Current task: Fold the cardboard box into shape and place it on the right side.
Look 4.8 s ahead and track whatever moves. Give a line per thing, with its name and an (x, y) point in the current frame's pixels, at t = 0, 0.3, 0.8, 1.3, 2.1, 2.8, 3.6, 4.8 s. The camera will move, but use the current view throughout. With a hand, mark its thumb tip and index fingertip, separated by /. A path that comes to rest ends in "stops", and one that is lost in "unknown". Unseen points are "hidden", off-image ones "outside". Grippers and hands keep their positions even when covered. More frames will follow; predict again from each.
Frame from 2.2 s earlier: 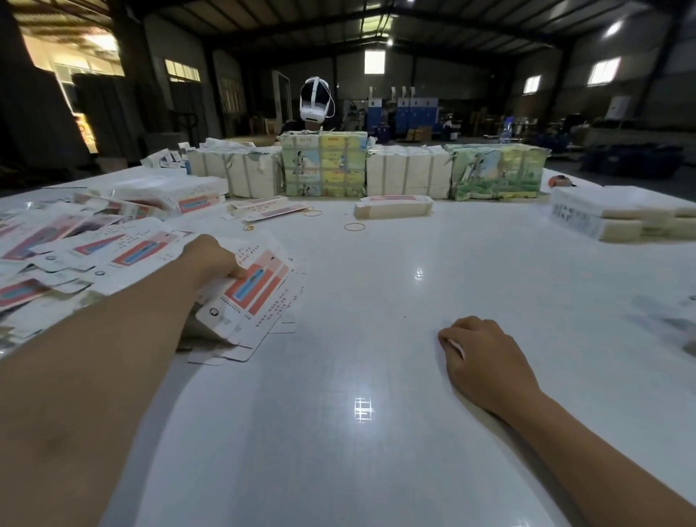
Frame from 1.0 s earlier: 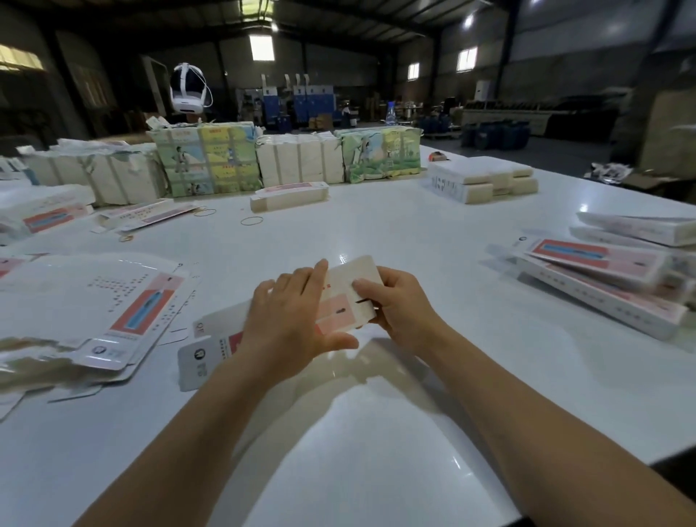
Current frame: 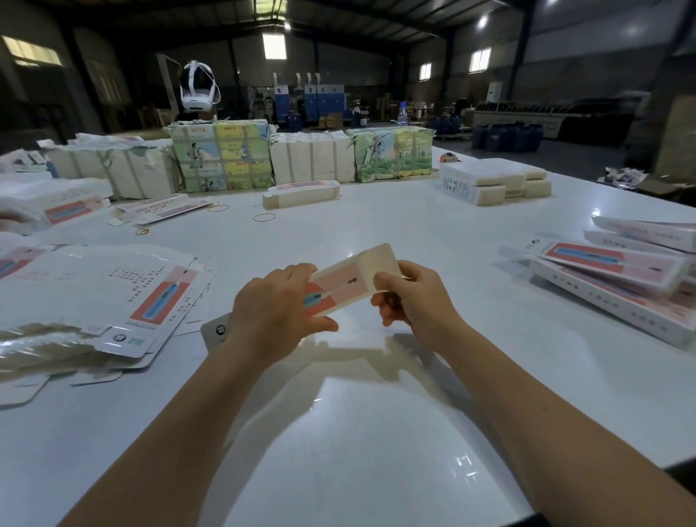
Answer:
white and pink cardboard box: (310, 297) (302, 290) (307, 298) (307, 304) (296, 312) (301, 305) (300, 314) (658, 236)
left hand: (339, 322)/(312, 270) (337, 309)/(302, 268) (342, 322)/(313, 273) (345, 322)/(314, 277) (351, 313)/(317, 276) (344, 318)/(310, 269) (351, 318)/(317, 273) (315, 327)/(312, 320)
right hand: (378, 280)/(370, 273) (385, 268)/(375, 262) (368, 276)/(380, 232) (372, 274)/(355, 261) (354, 275)/(351, 252) (374, 265)/(367, 267) (370, 272)/(364, 272) (660, 258)/(655, 243)

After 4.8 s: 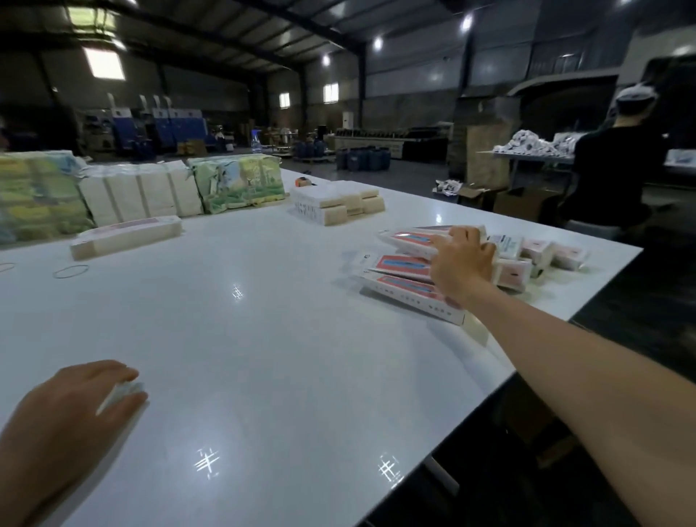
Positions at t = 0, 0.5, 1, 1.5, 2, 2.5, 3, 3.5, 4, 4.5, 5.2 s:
white and pink cardboard box: outside outside outside outside (38, 381) (92, 413) (83, 413) (84, 381) (81, 392) (91, 393) (84, 404)
left hand: (130, 401)/(131, 392) (139, 390)/(140, 385) (15, 365)/outside outside (27, 353)/(55, 330) (182, 413)/(138, 323) (153, 428)/(127, 345) (140, 390)/(96, 337) (149, 395)/(104, 345) (158, 399)/(114, 344) (158, 387)/(114, 338)
right hand: (440, 258)/(437, 245) (216, 313)/(207, 309) (170, 371)/(169, 376) (167, 372)/(162, 373) (188, 310)/(172, 334) (169, 340)/(157, 346) (181, 369)/(158, 362) (199, 311)/(195, 316) (171, 335)/(154, 309) (172, 334)/(146, 326) (149, 348)/(145, 331)

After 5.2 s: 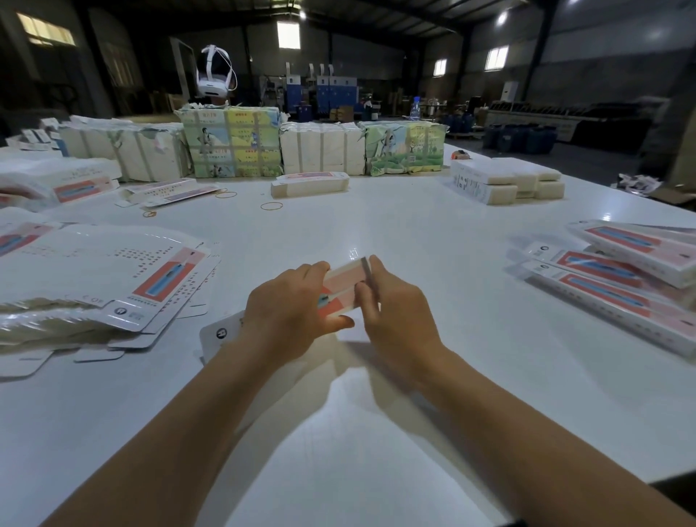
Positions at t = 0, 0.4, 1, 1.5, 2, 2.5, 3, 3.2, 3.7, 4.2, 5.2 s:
white and pink cardboard box: (299, 308) (298, 300) (293, 301) (297, 306) (290, 307) (479, 176) (670, 224) (642, 227) stops
white and pink cardboard box: (161, 281) (161, 281) (161, 281) (161, 281) (161, 281) (161, 281) (161, 281) (161, 281) (161, 281) (146, 282) (272, 263)
left hand: (356, 312)/(329, 263) (345, 313)/(321, 258) (333, 328)/(314, 269) (344, 336)/(322, 277) (335, 328)/(316, 277) (312, 322)/(302, 281) (313, 331)/(305, 309) (332, 317)/(319, 309) (336, 313)/(329, 299) (177, 284)/(108, 259) (252, 242)/(267, 243)
right hand: (360, 278)/(355, 263) (369, 264)/(359, 251) (384, 273)/(365, 280) (380, 265)/(367, 266) (347, 315)/(348, 245) (519, 194)/(529, 169) outside (595, 186)/(591, 159) (371, 304)/(367, 307) (372, 301)/(368, 304) (384, 262)/(370, 276)

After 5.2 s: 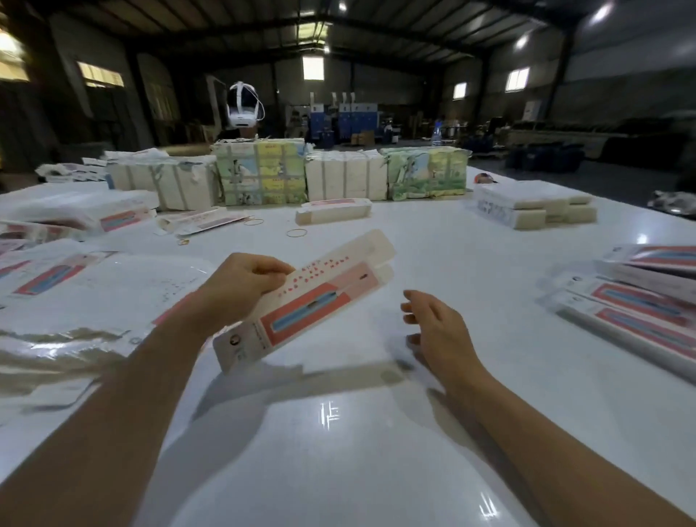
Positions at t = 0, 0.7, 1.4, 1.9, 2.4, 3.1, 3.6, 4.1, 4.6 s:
white and pink cardboard box: (304, 302) (343, 351) (344, 342) (338, 317) (342, 328) (346, 341) (343, 349) (332, 346) (336, 341)
left hand: (283, 275)/(297, 276) (385, 374)/(367, 292) (374, 362)/(356, 293) (370, 341)/(339, 288) (375, 354)/(352, 306) (388, 348)/(357, 320) (385, 352)/(357, 326) (379, 344)/(355, 301) (376, 347)/(357, 295)
right hand: (413, 295)/(399, 309) (399, 325)/(385, 310) (417, 321)/(405, 319) (412, 304)/(406, 282) (412, 305)/(396, 298) (407, 300)/(422, 258) (404, 318)/(393, 304) (402, 300)/(392, 298) (411, 305)/(407, 292)

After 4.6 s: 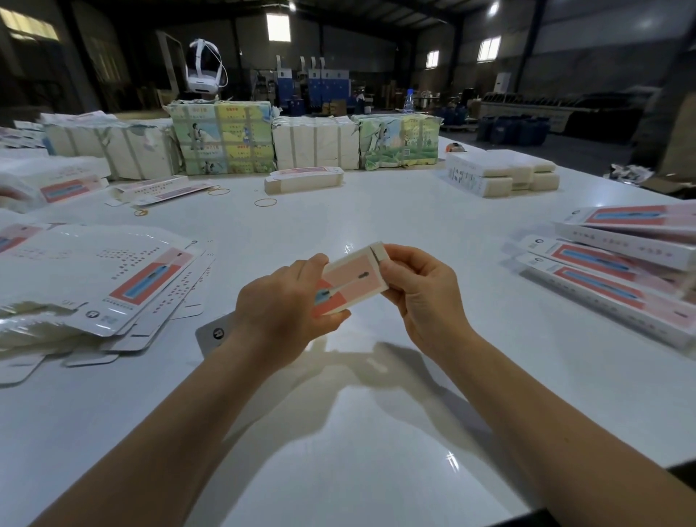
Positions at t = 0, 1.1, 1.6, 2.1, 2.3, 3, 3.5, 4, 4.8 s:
white and pink cardboard box: (302, 300) (290, 309) (392, 233) outside (667, 211) stops
white and pink cardboard box: (140, 284) (140, 284) (140, 284) (140, 284) (140, 284) (140, 284) (140, 279) (309, 283) (318, 311)
left hand: (345, 308)/(324, 257) (343, 309)/(321, 266) (307, 301)/(301, 248) (297, 332)/(301, 315) (328, 315)/(325, 318) (245, 263)/(229, 247) (160, 272)/(108, 245) (295, 247)/(307, 250) (373, 334)/(338, 259)
right hand: (379, 265)/(374, 252) (376, 274)/(362, 253) (396, 262)/(394, 237) (682, 235)/(680, 217) (594, 207)/(597, 179) (369, 298)/(359, 295) (368, 300)/(358, 295) (363, 298)/(355, 292) (376, 276)/(364, 277)

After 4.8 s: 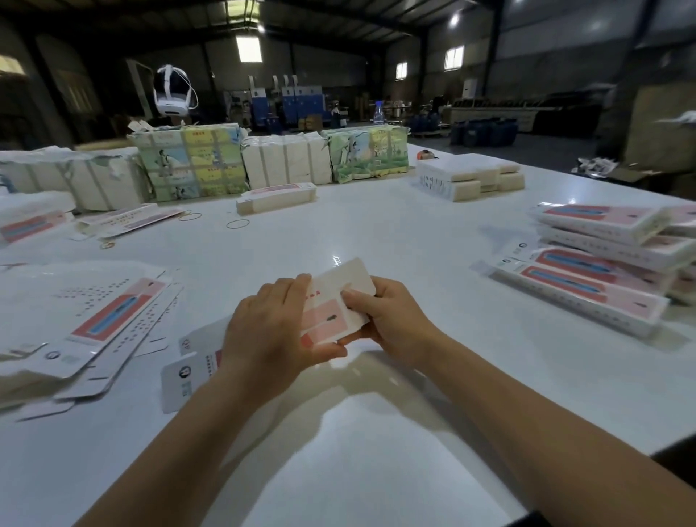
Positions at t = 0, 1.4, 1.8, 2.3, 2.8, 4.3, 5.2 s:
white and pink cardboard box: (277, 337) (275, 320) (275, 333) (275, 335) (278, 326) (260, 331) (259, 336)
left hand: (343, 353)/(304, 279) (321, 326)/(283, 289) (331, 340)/(295, 302) (331, 334)/(294, 302) (332, 331)/(296, 293) (312, 351)/(283, 293) (306, 360)/(288, 298)
right hand: (341, 293)/(330, 295) (342, 288)/(329, 277) (340, 300)/(337, 265) (342, 299)/(322, 293) (336, 299)/(338, 289) (353, 292)/(336, 284) (354, 293)/(336, 299)

